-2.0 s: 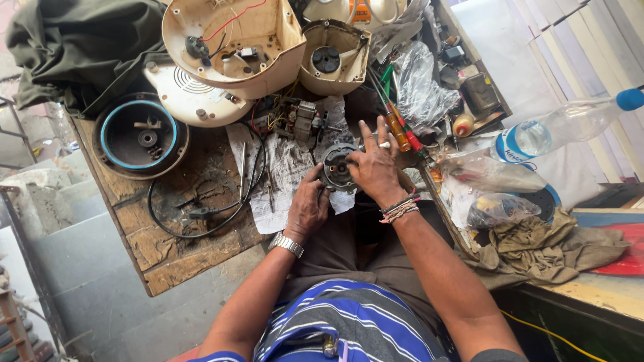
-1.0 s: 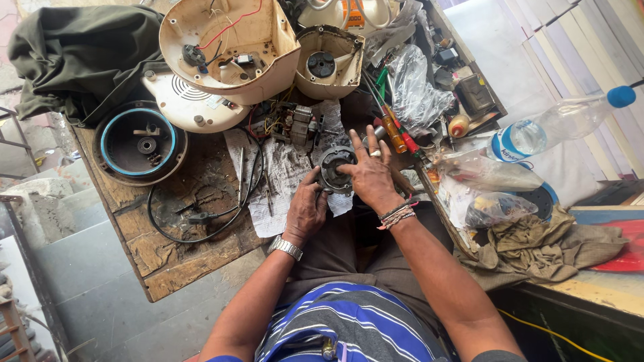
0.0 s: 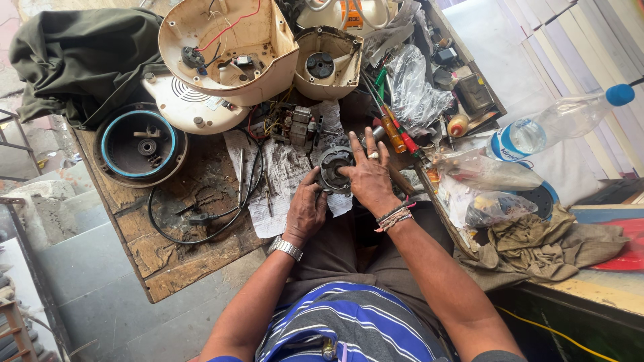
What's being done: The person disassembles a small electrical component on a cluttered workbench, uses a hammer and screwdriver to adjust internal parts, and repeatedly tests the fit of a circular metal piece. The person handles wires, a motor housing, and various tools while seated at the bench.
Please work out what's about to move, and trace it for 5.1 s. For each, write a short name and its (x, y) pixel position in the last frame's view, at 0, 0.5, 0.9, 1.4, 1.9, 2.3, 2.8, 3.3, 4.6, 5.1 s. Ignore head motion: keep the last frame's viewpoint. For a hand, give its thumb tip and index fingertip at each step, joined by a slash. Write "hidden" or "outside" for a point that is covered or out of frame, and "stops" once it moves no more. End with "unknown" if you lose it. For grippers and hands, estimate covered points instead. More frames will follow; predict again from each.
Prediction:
right hand: (350, 172)/(341, 174) (376, 160)/(379, 155) (367, 164)/(373, 161) (345, 168)/(348, 168) (349, 173)/(351, 171) (349, 168)/(350, 170) (347, 168)/(346, 169) (336, 175)/(336, 169) (336, 169)/(335, 166) (349, 168)/(348, 165)

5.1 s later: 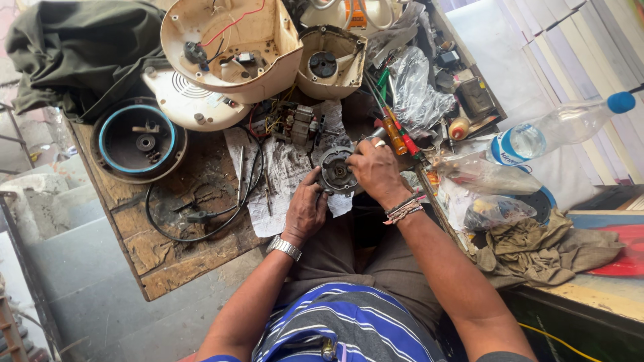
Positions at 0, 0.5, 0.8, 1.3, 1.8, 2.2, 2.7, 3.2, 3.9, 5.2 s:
left hand: (327, 193)/(321, 187) (327, 194)/(322, 187) (326, 193)/(322, 186) (326, 194)/(321, 187) (326, 193)/(322, 186) (325, 193)/(321, 185) (341, 174)/(333, 168) (338, 169)/(332, 162) (349, 200)/(337, 172) (332, 171)/(330, 162)
right hand: (351, 168)/(350, 164) (343, 170)/(343, 170) (343, 165)/(341, 166) (343, 168)/(343, 170) (347, 166)/(342, 168) (351, 162)/(346, 160) (362, 167)/(362, 158) (351, 173)/(350, 162) (346, 179)/(346, 171) (356, 165)/(353, 154)

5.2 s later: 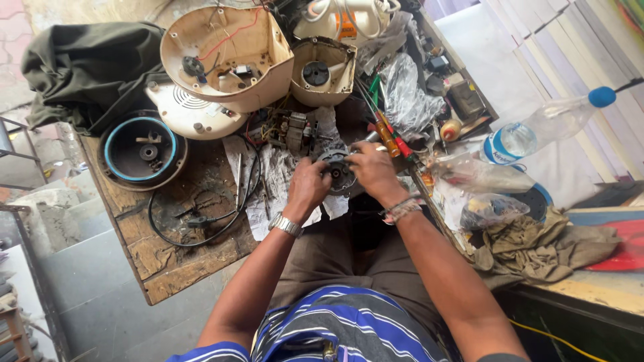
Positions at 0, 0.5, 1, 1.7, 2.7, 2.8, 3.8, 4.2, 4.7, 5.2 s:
red and green screwdriver: (397, 140) (397, 140) (397, 140) (391, 131) (409, 141) (408, 151) (402, 143) stops
left hand: (329, 173)/(326, 164) (332, 177)/(330, 166) (328, 176)/(330, 171) (331, 179)/(327, 166) (317, 189)/(315, 178) (335, 187)/(330, 169) (343, 203)/(323, 170) (344, 200)/(317, 163) stops
right hand: (351, 166)/(348, 156) (356, 174)/(356, 166) (340, 171)/(342, 174) (387, 152)/(388, 142) (415, 158)/(425, 144) (415, 168)/(429, 155) (399, 150)/(407, 136) (344, 182)/(344, 164) (342, 182)/(342, 170) (341, 173)/(343, 167)

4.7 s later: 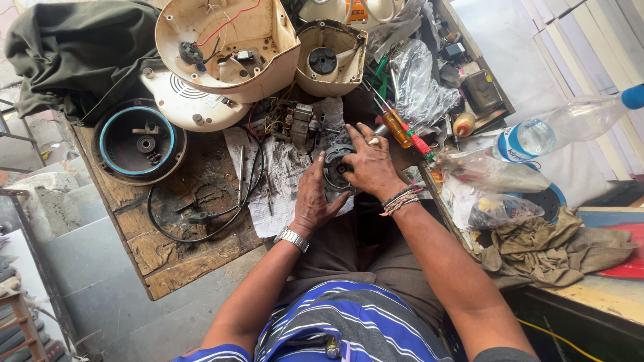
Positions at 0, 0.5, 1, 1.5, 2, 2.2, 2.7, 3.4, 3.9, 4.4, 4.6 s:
hammer with wooden handle: (383, 134) (383, 134) (383, 134) (385, 160) (377, 156) (329, 187) (310, 191) (309, 189) (305, 185) stops
small dark metal ring: (342, 168) (344, 169) (309, 178) (297, 185) (297, 182) (296, 183) (290, 185) hidden hidden hidden hidden
left hand: (349, 195)/(320, 158) (350, 195)/(322, 157) (303, 178)/(306, 175) (297, 191)/(289, 179) (302, 190)/(293, 181) (301, 191)/(293, 183) (300, 191)/(293, 183) (299, 191)/(293, 181) (304, 190)/(272, 166) stops
right hand: (346, 177)/(346, 165) (345, 167)/(348, 161) (340, 180)/(345, 163) (386, 171)/(391, 157) (372, 180)/(385, 152) (333, 209)/(338, 180) (319, 213)/(316, 185) (320, 211)/(316, 185) stops

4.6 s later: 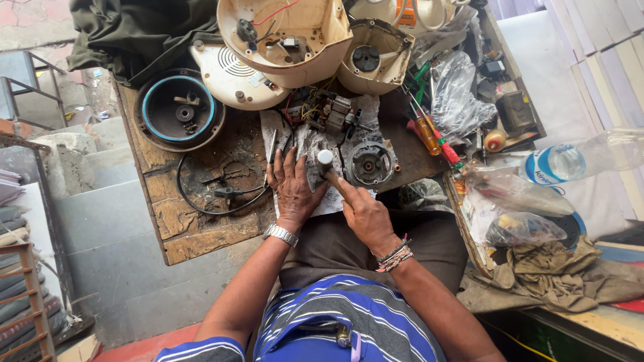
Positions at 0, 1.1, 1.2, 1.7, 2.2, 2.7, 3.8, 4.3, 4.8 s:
left hand: (327, 186)/(301, 157) (328, 187)/(317, 170) (325, 187)/(317, 173) (328, 189)/(314, 172) (327, 187)/(306, 160) stops

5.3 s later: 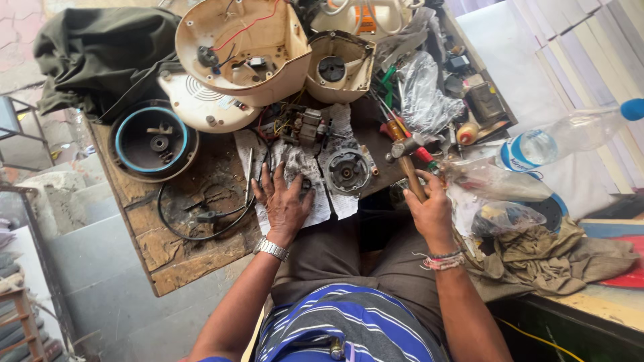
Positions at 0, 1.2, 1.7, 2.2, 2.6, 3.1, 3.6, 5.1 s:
hammer with wooden handle: (409, 170) (398, 158) stops
red and green screwdriver: (421, 151) (421, 151) (421, 151) (421, 151) (419, 152) (396, 188) (340, 143) (352, 144)
orange-handled screwdriver: (394, 130) (394, 130) (394, 130) (394, 130) (394, 130) (394, 130) (401, 137) (390, 157)
left hand: (312, 194)/(301, 178) (336, 181)/(322, 165) (343, 204)/(328, 176) (343, 206)/(326, 178) (341, 206)/(320, 176) (383, 184)/(386, 152) (355, 153)/(359, 131) (360, 154)/(362, 139)
right hand: (407, 192)/(418, 173) (383, 192)/(387, 177) (353, 181)/(353, 173) (351, 177)/(353, 173) (421, 162)/(434, 149) (402, 210)/(414, 178) (403, 147)/(416, 131) (390, 155)/(401, 133)

